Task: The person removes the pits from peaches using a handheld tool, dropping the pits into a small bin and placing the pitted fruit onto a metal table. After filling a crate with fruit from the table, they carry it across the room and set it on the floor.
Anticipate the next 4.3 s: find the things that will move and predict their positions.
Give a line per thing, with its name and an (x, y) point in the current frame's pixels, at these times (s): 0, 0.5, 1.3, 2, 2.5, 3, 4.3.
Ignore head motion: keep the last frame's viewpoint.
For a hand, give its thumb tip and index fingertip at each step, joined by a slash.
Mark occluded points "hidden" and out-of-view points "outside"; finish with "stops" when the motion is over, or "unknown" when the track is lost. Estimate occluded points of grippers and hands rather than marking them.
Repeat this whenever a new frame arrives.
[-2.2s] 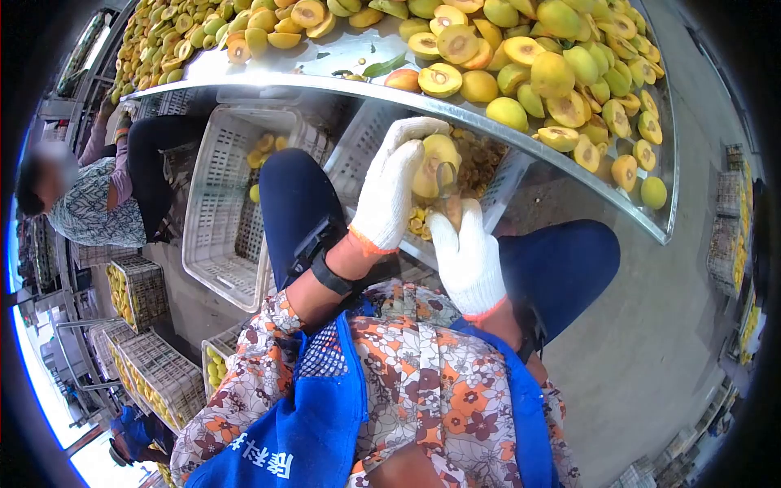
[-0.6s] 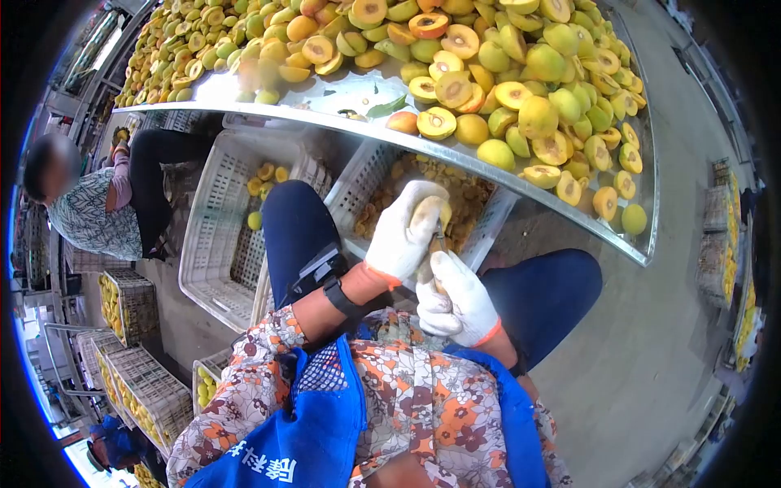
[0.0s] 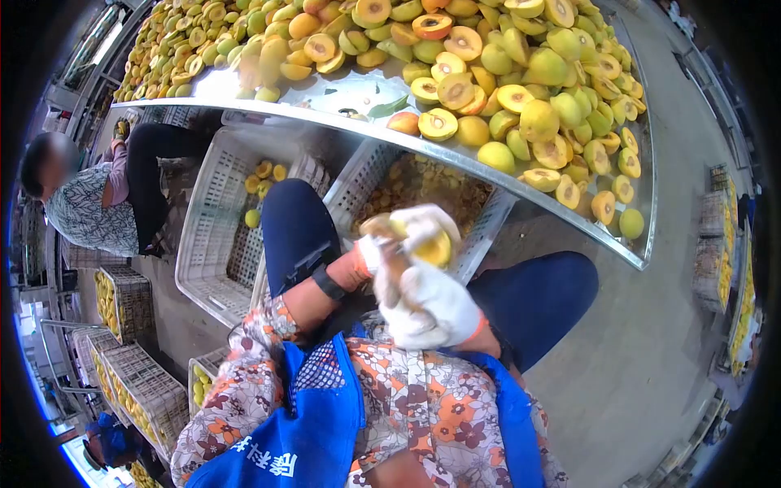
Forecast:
wooden-handled pitting tool: (394, 256) (417, 244) (449, 237) (438, 242) (444, 249) (444, 246) (419, 252)
yellow-green peach half: (437, 124) (437, 124) (421, 186) (433, 203) (443, 214) (443, 214) (331, 156)
left hand: (432, 230)/(438, 235) (376, 124)/(365, 103) (423, 167)/(436, 157) (422, 184)/(440, 184) (438, 199)/(449, 197) (432, 201)/(448, 194) (307, 131)/(331, 128)
right hand: (413, 272)/(392, 298) (420, 264)/(419, 276) (433, 274)/(429, 254) (423, 278)/(418, 255) (426, 285)/(422, 260) (431, 280)/(427, 259) (434, 265)/(422, 291)

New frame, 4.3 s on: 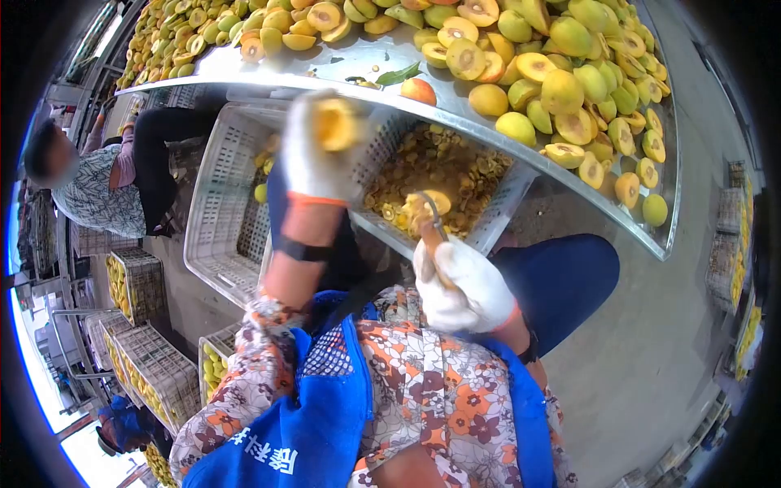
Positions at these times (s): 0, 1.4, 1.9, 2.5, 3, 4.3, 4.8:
wooden-handled pitting tool: (431, 229) (459, 206) (454, 219) (450, 232) (424, 230) (454, 220) (454, 225)
red-orange peach half: (417, 93) (444, 172) (454, 180) (463, 195) hidden hidden hidden
yellow peach half: (465, 59) (465, 59) (465, 59) (465, 59) (465, 59) (442, 190) (454, 189)
left hand: (307, 98)/(334, 95) (420, 147)/(461, 147) (433, 141)/(470, 164) (442, 161)/(473, 171) (343, 83)/(330, 70) (427, 137)/(455, 165) (455, 153)/(460, 175)
right hand: (447, 243)/(432, 273) (447, 245)/(439, 222) (439, 258)/(433, 235) (458, 245)/(438, 266) (424, 254)/(430, 264) (444, 258)/(435, 237) (445, 261)/(441, 242)

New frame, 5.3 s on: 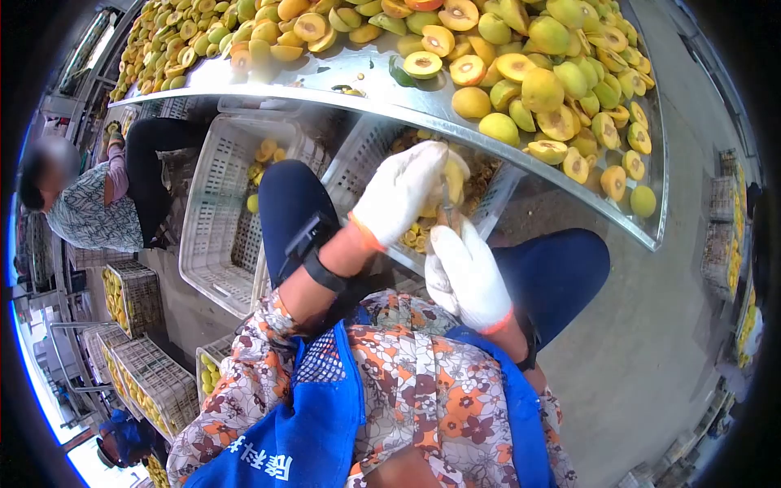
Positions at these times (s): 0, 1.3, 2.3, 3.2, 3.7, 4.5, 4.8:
wooden-handled pitting tool: (445, 218) (426, 227) (419, 233) (437, 211) (439, 216) (440, 231) (436, 223)
yellow peach half: (448, 182) (433, 194) hidden hidden hidden hidden hidden
yellow peach half: (422, 65) (422, 65) (429, 59) (405, 173) (433, 186) stops
left hand: (438, 159)/(457, 167) (415, 163)/(437, 179) (432, 67)/(414, 44) (399, 155)/(422, 142) (421, 174)/(436, 154) (430, 186)/(443, 171) (427, 174)/(443, 173)
right hand: (433, 252)/(431, 232) (434, 234)/(422, 259) (413, 246)/(419, 260) (420, 262)/(417, 227) (426, 239)/(419, 230) (434, 247)/(425, 250) (439, 238)/(426, 253)

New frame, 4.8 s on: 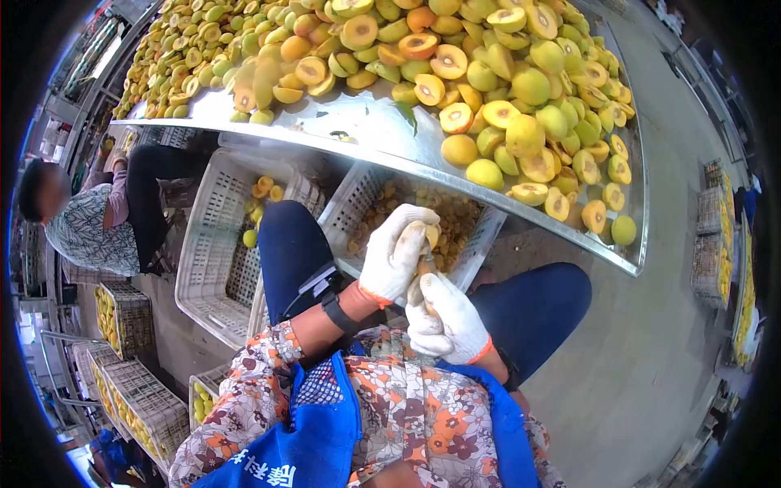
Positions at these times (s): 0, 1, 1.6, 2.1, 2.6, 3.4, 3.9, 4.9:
wooden-handled pitting tool: (426, 266) (390, 272) (413, 262) (435, 242) (422, 242) (428, 253) (430, 261) (416, 268)
yellow peach half: (425, 237) (370, 210) hidden hidden hidden hidden hidden hidden
yellow-orange peach half: (430, 89) (430, 89) (436, 91) (413, 192) (408, 216) (429, 220) (433, 231) (267, 182)
left hand: (418, 222)/(433, 220) (345, 183)/(378, 192) (421, 103)/(440, 77) (415, 176)/(421, 171) (390, 181)/(413, 191) (426, 202)/(434, 204) (433, 211)/(441, 223) (262, 163)/(267, 160)
right hand: (429, 279)/(417, 293) (406, 282)/(396, 304) (409, 281)/(409, 289) (419, 279)/(418, 262) (417, 274)/(408, 253) (418, 278)/(414, 269) (430, 274)/(422, 290) (414, 285)/(409, 300)

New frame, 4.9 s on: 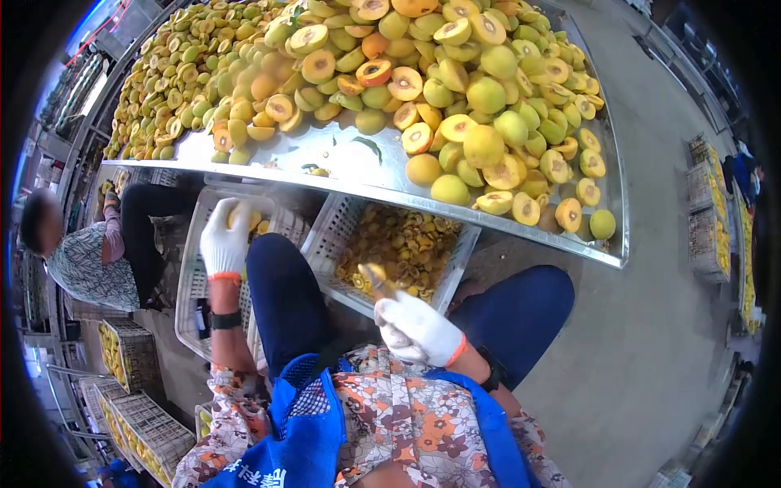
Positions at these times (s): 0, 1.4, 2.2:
wooden-handled pitting tool: (382, 288) (404, 263) (386, 272)
red-tinged peach half: (417, 138) (372, 244) (369, 245)
left hand: (238, 202)/(243, 199) (357, 210)/(377, 213) (356, 223)/(372, 228)
right hand: (382, 304)/(379, 319) (391, 308)/(386, 284) (382, 305)/(370, 285)

